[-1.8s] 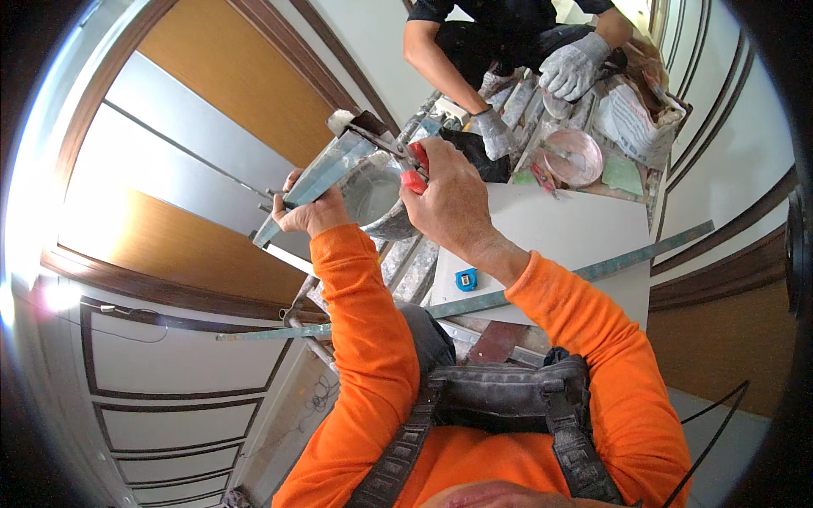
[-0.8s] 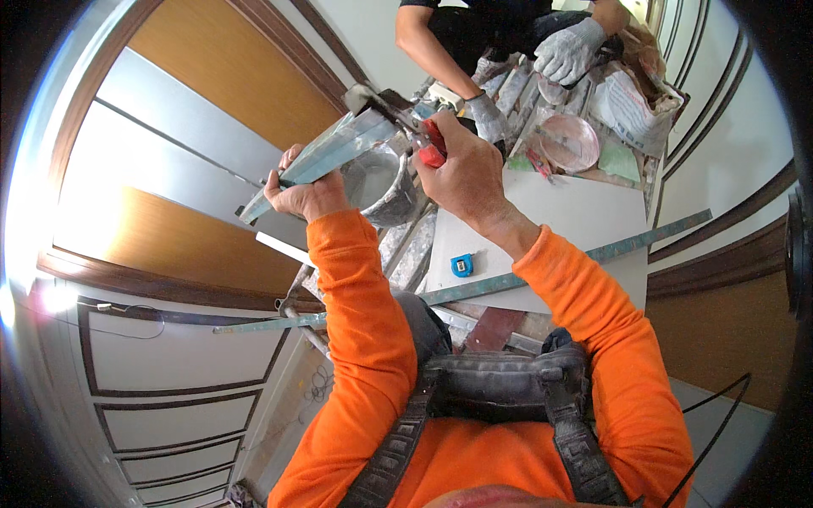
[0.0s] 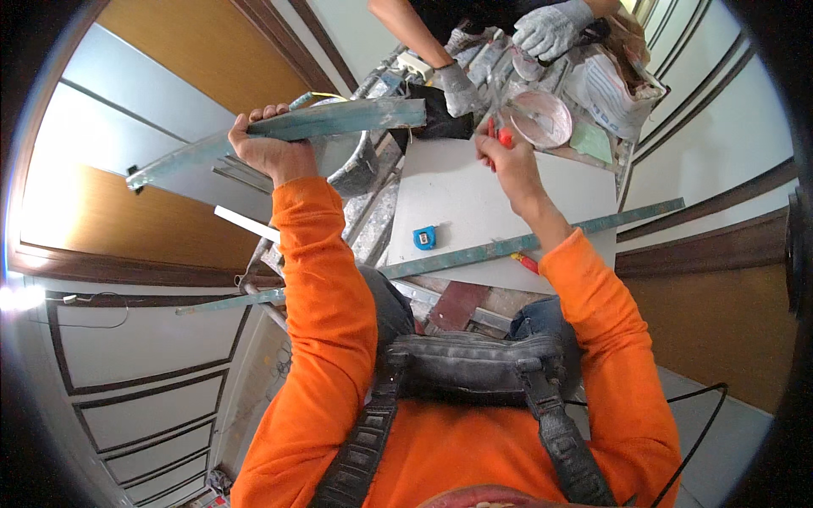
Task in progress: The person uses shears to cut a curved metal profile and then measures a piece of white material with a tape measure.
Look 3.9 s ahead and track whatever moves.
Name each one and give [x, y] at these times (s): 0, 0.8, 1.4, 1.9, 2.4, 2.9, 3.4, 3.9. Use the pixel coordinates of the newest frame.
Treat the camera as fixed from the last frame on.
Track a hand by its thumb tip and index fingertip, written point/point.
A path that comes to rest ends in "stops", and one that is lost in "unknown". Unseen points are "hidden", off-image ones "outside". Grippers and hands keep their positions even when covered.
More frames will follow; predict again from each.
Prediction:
short green metal profile: [299, 124] [418, 100] [477, 95] [339, 62] hidden hidden hidden hidden
red-handled metal shears: [498, 131] [602, 146] [626, 163] [614, 195] [606, 227] [515, 301] stops
left hand: [238, 119]/[251, 122] [379, 46]/[380, 48] [474, 82]/[475, 79] [454, 69]/[458, 72] [426, 235]/[428, 232] [427, 249]/[427, 221] [431, 229]/[448, 236] [432, 245]/[436, 246]
right hand: [476, 141]/[478, 139] [611, 124]/[599, 115] [624, 147]/[621, 134] [627, 150]/[621, 143] [610, 213]/[605, 197] [513, 314]/[526, 291] [501, 313]/[524, 292] [546, 273]/[548, 275]

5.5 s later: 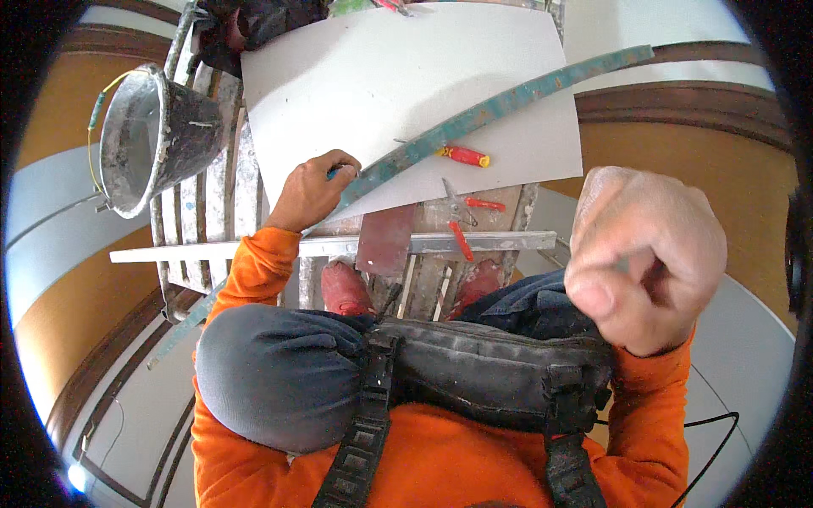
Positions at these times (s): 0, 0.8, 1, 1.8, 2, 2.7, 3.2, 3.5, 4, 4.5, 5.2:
blue tape measure: [337, 173] [360, 154] [271, 211] [297, 212] [290, 230] [273, 226] [299, 224] stops
long green metal profile: [371, 178] [371, 178] [371, 178] [371, 178] [371, 178] [389, 157] [367, 169] stops
left hand: [353, 169]/[354, 165] [378, 157]/[361, 109] [278, 208]/[281, 209] [306, 207]/[299, 211] [291, 224]/[290, 231] [275, 222]/[277, 229] [305, 222]/[300, 234] [301, 220]/[297, 231] [302, 220]/[298, 228] [299, 223]/[296, 229] [303, 218]/[300, 222]
right hand: [586, 281]/[594, 276] [416, 115]/[415, 107] [474, 69]/[465, 70] [568, 70]/[565, 79] [594, 57]/[593, 65] [578, 67]/[596, 80] [543, 75]/[535, 82] [540, 83]/[534, 90] [531, 87]/[528, 95] [527, 88]/[524, 95] [454, 231]/[464, 186]

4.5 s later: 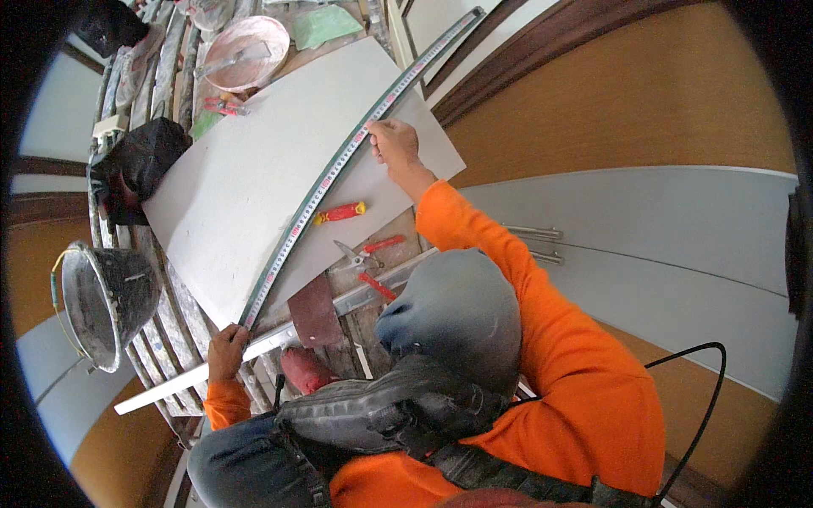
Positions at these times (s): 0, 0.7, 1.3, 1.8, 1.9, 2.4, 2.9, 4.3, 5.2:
red-handled metal shears: [362, 260] [368, 269] [392, 208] [361, 220] [385, 246] [400, 246] [366, 205] [349, 205] [340, 206]
blue tape measure: [238, 334] [237, 330] [235, 325] [236, 322] stops
red and yellow screwdriver: [340, 212] [340, 212] [340, 212] [346, 229] [366, 257] [382, 260] stops
left hand: [242, 330]/[244, 335] [243, 325]/[244, 328] [242, 320]/[237, 322] [244, 320]/[240, 313] stops
right hand: [370, 123]/[371, 130] [368, 281]/[354, 240] [397, 228]/[390, 203] [367, 236]/[359, 211] [390, 254]/[373, 236] [400, 249]/[390, 232] [359, 205]/[375, 207] [349, 206]/[361, 206] [344, 206]/[358, 204]

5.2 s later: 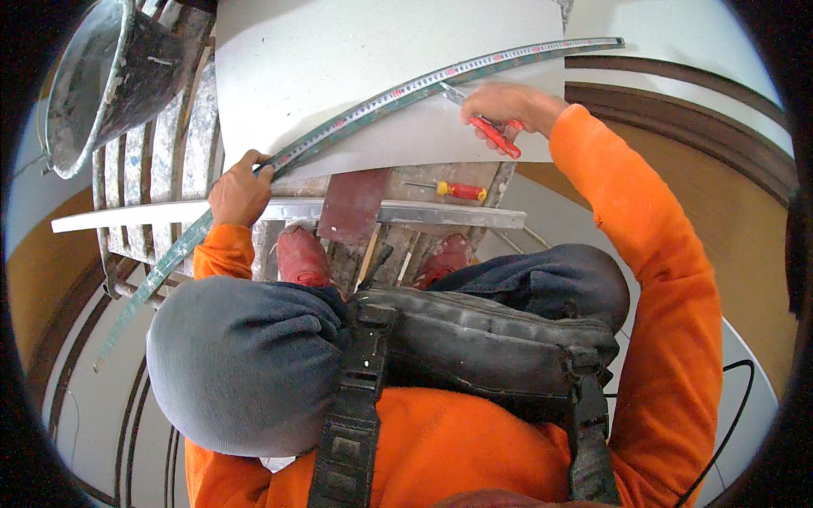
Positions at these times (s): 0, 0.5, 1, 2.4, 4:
red-handled metal shears: [476, 117] [477, 120] [477, 80] [482, 81] [445, 140]
blue tape measure: [260, 169] [258, 168] [253, 167] [293, 65] [293, 65]
long green metal profile: [335, 135] [335, 135] [334, 133] [364, 115] [321, 134]
left hand: [269, 168]/[262, 161] [267, 167]/[263, 162] [268, 164]/[260, 160] [345, 129]/[336, 88] [298, 207]/[264, 183]
right hand: [464, 117]/[475, 125] [467, 122]/[478, 133] [481, 91]/[481, 71] [483, 93]/[481, 72] [464, 20]/[453, 23]

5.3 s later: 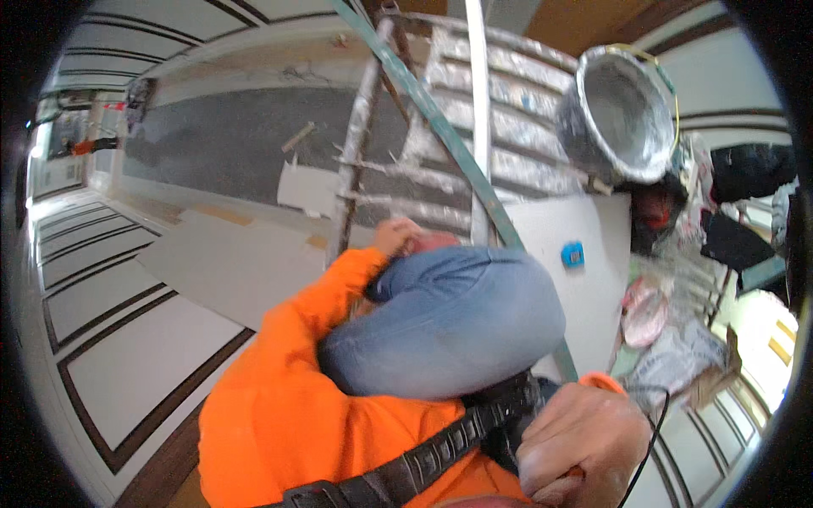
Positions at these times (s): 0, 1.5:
left hand: [418, 239]/[420, 243] [555, 274]/[554, 267]
right hand: outside/[543, 499] [542, 396]/[553, 390]

